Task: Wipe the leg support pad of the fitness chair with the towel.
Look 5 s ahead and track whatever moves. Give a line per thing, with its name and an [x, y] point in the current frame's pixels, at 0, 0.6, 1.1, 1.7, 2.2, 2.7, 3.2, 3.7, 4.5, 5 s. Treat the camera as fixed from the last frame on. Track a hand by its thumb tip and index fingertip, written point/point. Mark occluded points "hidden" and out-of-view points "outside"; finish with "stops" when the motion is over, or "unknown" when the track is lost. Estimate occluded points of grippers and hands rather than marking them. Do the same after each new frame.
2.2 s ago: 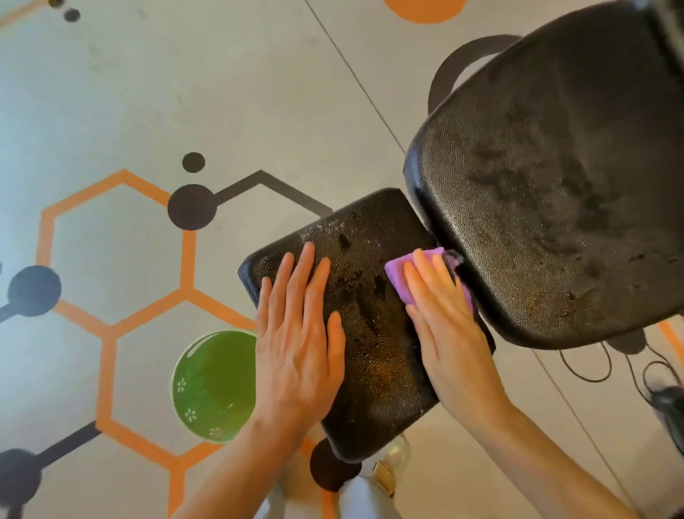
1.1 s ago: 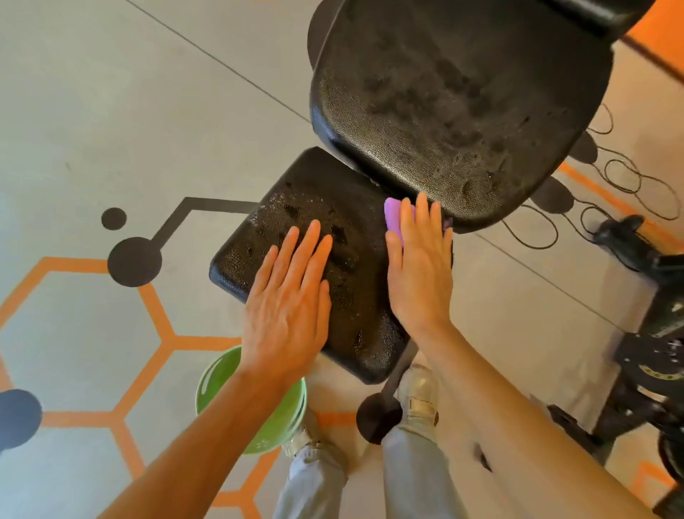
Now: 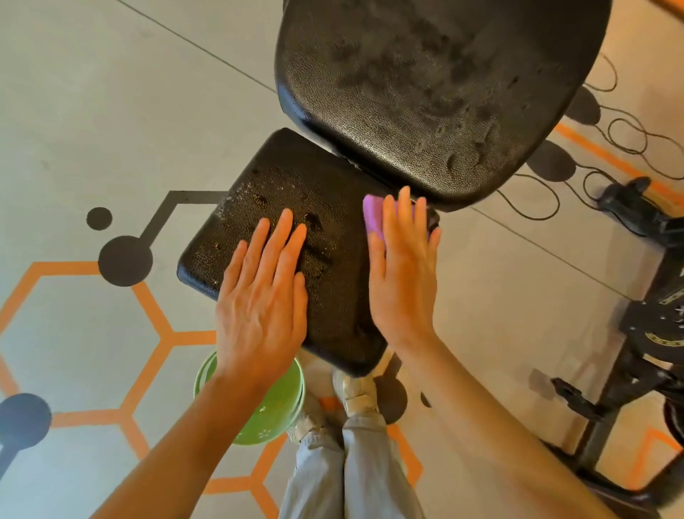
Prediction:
purple towel: [383, 216] [329, 298] [322, 222] [249, 270] [283, 200] [274, 180] [216, 246] [255, 162] [218, 205] [201, 258]
left hand: [296, 269]/[295, 224] [279, 266]/[279, 216] [223, 258]/[213, 209] [222, 257]/[213, 212] [226, 261]/[215, 212] [185, 246]/[199, 208] [182, 243]/[196, 209] [186, 250]/[188, 215] [175, 257]/[188, 221] [166, 270]/[167, 233]
right hand: [382, 231]/[393, 198] [316, 333]/[314, 285] [316, 238]/[329, 203] [237, 288]/[238, 240] [281, 197]/[290, 163] [267, 183]/[283, 149] [216, 256]/[210, 211] [245, 149]/[247, 126] [210, 191]/[208, 193] [195, 250]/[193, 214]

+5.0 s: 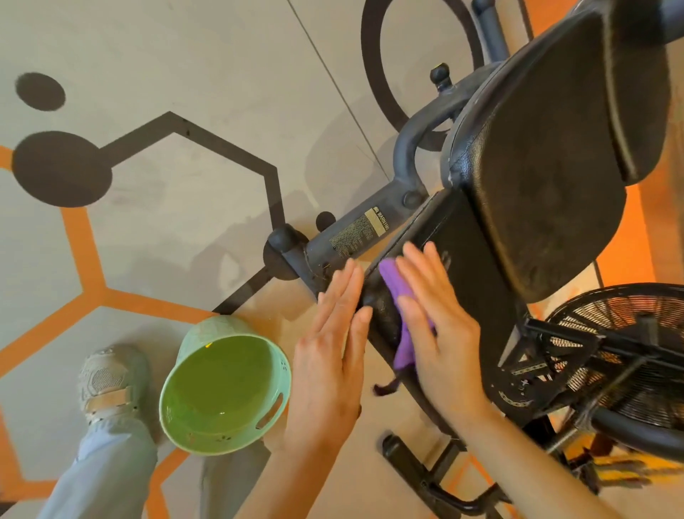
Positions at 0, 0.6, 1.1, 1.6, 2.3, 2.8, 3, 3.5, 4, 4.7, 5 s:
purple towel: [404, 305] [402, 348] [401, 326] [468, 402] [507, 395] [491, 417] [482, 430] [499, 394] [502, 397] [522, 314] [505, 355]
left hand: [369, 306]/[364, 259] [353, 319]/[351, 270] [366, 324]/[358, 270] [418, 335]/[422, 275] [487, 353]/[506, 325] [501, 367]/[508, 333] [504, 370]/[513, 335] [501, 367]/[512, 336] [496, 365]/[512, 335] [493, 362]/[506, 333] [499, 364]/[511, 334]
right hand: [403, 295]/[401, 253] [397, 357]/[406, 306] [394, 330]/[403, 283] [464, 405]/[483, 364] [508, 393]/[522, 375] [492, 418]/[506, 405] [488, 436]/[491, 417] [499, 399]/[507, 380] [494, 404]/[511, 385] [524, 324]/[522, 304] [504, 365]/[511, 344]

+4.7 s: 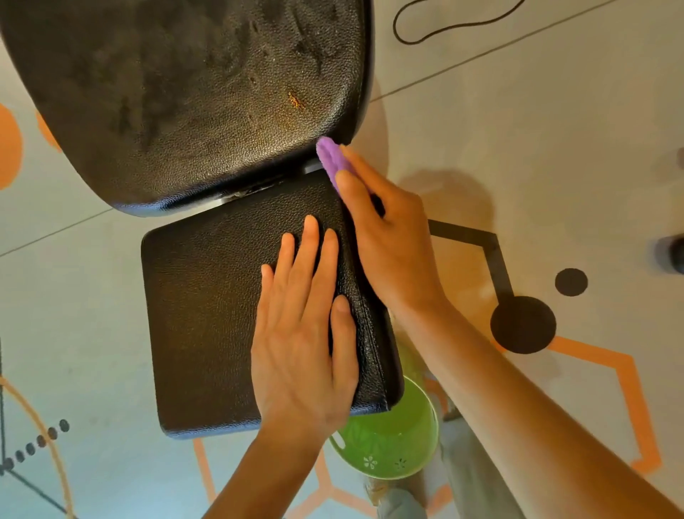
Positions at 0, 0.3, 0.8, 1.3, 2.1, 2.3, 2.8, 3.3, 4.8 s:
purple towel: [336, 163] [356, 249] [372, 354] [361, 385] [347, 398] [256, 408] [338, 411] [183, 418] [319, 428]
left hand: [335, 292]/[326, 230] [333, 292]/[325, 228] [238, 423]/[231, 360] [242, 433]/[228, 365] [200, 434]/[169, 389] [203, 438]/[171, 392] [182, 434]/[134, 407] [182, 439]/[133, 402] [214, 456]/[180, 427]
right hand: [340, 176]/[328, 148] [361, 264]/[353, 222] [380, 359]/[365, 315] [367, 403]/[359, 373] [352, 391]/[323, 408] [292, 401]/[250, 423] [349, 406]/[315, 414] [195, 441]/[189, 394] [359, 442]/[300, 436]

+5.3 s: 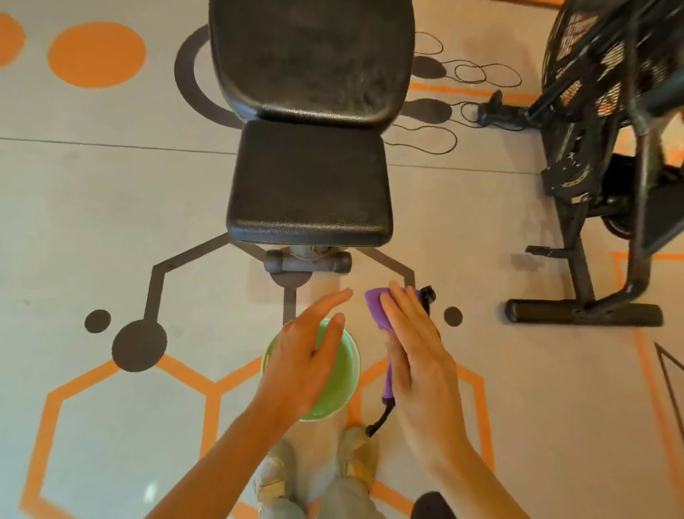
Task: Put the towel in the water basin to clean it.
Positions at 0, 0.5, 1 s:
purple towel: [384, 319] [369, 370] [359, 387]
left hand: [339, 309]/[354, 287] [360, 398]/[359, 378] [325, 383]/[330, 368]
right hand: [386, 328]/[393, 284] [400, 353]/[387, 343] [394, 394]/[401, 388]

